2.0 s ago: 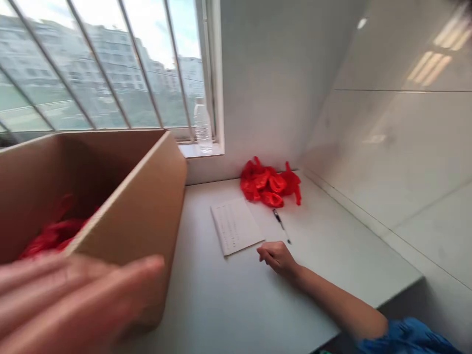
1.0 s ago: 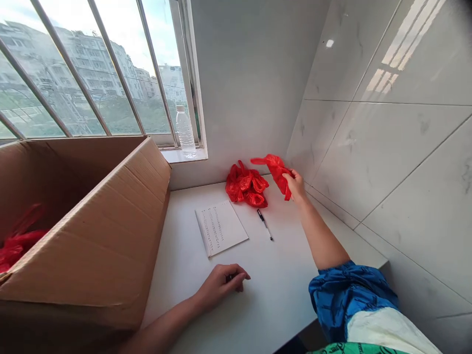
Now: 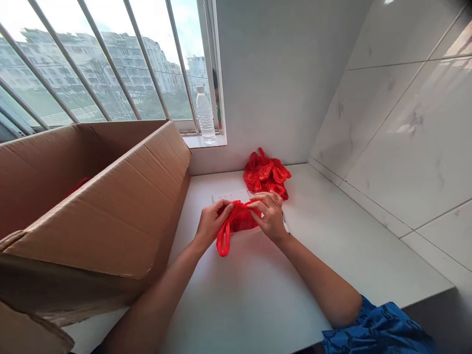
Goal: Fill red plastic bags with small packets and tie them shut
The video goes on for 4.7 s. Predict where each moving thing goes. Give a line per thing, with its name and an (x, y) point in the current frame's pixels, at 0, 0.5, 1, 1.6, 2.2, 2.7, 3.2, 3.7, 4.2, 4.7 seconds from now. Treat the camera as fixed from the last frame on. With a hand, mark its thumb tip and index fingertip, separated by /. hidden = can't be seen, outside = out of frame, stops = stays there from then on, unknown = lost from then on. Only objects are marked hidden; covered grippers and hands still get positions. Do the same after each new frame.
red plastic bag: (239, 218) (241, 217) (243, 219) (243, 210) (245, 212) (250, 225) (251, 218) (252, 228) (254, 229) (260, 234)
left hand: (233, 204)/(234, 210) (236, 209)/(237, 201) (230, 202)/(232, 197) (226, 201)/(225, 185) (222, 205)/(229, 210) (241, 224)/(235, 235) (243, 232)/(241, 236) (242, 245)/(234, 237) (247, 233)/(239, 236) (252, 241)/(250, 239)
right hand: (251, 208)/(248, 207) (253, 210)/(250, 204) (258, 202)/(258, 202) (261, 201)/(264, 192) (275, 205)/(278, 195) (263, 231)/(270, 224) (251, 221)/(250, 222) (269, 239)/(270, 233) (270, 233)/(264, 225) (273, 244)/(268, 235)

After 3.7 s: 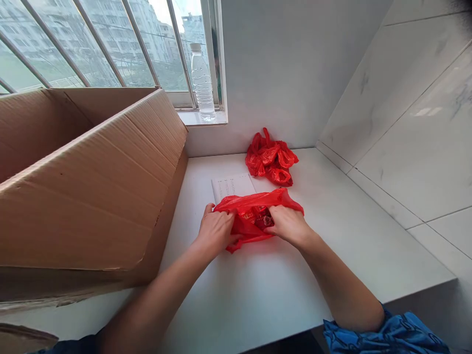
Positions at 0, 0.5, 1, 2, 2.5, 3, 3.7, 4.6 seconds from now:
red plastic bag: (252, 216) (255, 218) (260, 223) (250, 210) stops
red and gold packet: hidden hidden hidden (252, 197) (257, 189) (253, 202) (248, 197) (252, 194)
left hand: (241, 233)/(233, 224) (247, 220)/(237, 223) (252, 229)/(249, 227) (237, 201)/(244, 198) (236, 203)/(235, 207) (239, 196)/(239, 209) (238, 195)/(237, 208) (233, 221)/(238, 214)
right hand: (270, 227)/(270, 221) (271, 220)/(265, 212) (274, 232)/(269, 223) (259, 193)/(256, 198) (264, 188)/(264, 193) (259, 195)/(251, 196) (256, 195)/(252, 198) (263, 197)/(257, 190)

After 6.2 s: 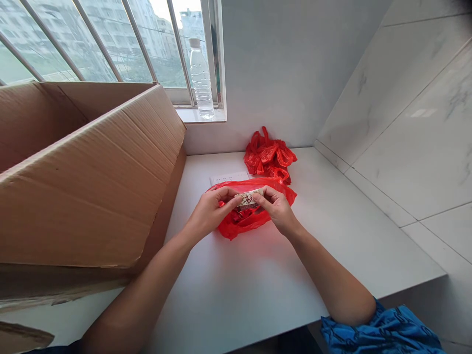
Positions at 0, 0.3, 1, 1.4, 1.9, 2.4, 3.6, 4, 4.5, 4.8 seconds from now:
red plastic bag: (249, 209) (250, 210) (249, 210) (245, 206) (247, 206) (244, 209) (244, 188) (241, 189) (237, 195) (234, 200)
left hand: (243, 199)/(240, 203) (240, 196)/(238, 207) (232, 196)/(232, 204) (229, 208)/(221, 208) (228, 203)/(234, 197) (224, 197)/(229, 187) (217, 101)/(213, 90) (244, 148)/(233, 124) (235, 166)/(233, 173) (231, 157)/(242, 165)
right hand: (255, 195)/(256, 203) (256, 195)/(258, 204) (254, 200)/(253, 199) (247, 210)/(240, 206) (245, 206)/(243, 195) (255, 197)/(249, 194) (274, 115)/(265, 97) (244, 140)/(230, 137) (244, 163)/(235, 163) (244, 171)/(241, 168)

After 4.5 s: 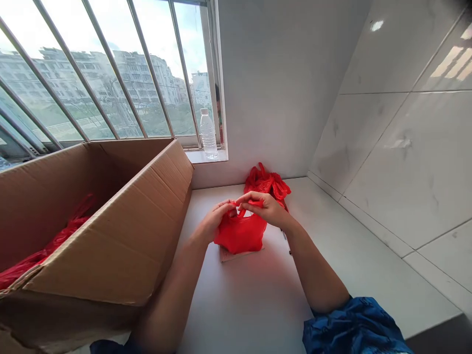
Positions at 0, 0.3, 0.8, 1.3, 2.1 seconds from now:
red plastic bag: (240, 231) (238, 235) (236, 237) (240, 236) (237, 244)
left hand: (238, 205)/(237, 211) (235, 198)/(244, 203) (217, 202)/(217, 200) (232, 219)/(230, 215) (234, 240)/(230, 224)
right hand: (245, 204)/(238, 203) (246, 208)/(243, 206) (270, 249)/(275, 254) (248, 243)/(252, 212) (233, 250)/(235, 225)

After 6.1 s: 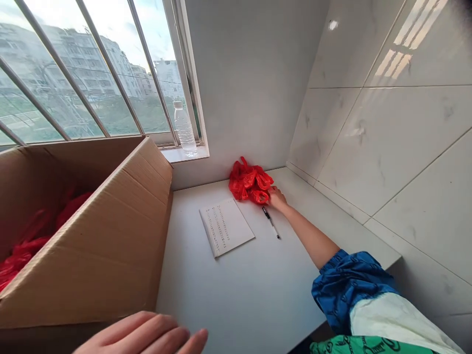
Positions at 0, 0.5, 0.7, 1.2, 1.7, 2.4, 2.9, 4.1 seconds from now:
red plastic bag: (260, 197) (278, 188) (271, 192) (239, 221) (230, 228) (236, 223) (238, 229) (238, 220)
right hand: (261, 198)/(264, 190) (280, 182)/(278, 184) (277, 185)/(269, 185) (248, 213)/(242, 213) (246, 220)/(242, 222) (256, 212)/(256, 214) (246, 223)/(244, 222) (268, 200)/(269, 199)

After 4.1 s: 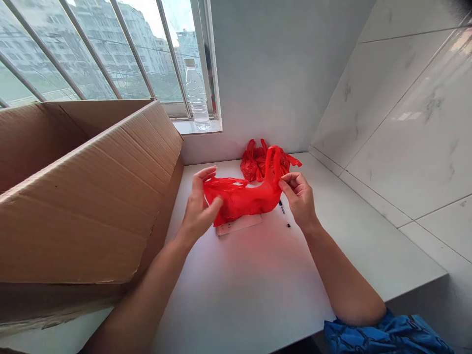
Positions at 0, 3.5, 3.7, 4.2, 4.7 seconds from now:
left hand: (219, 195)/(216, 171) (233, 212)/(240, 196) (236, 213)/(240, 200) (236, 209)/(244, 203) (239, 212)/(235, 223)

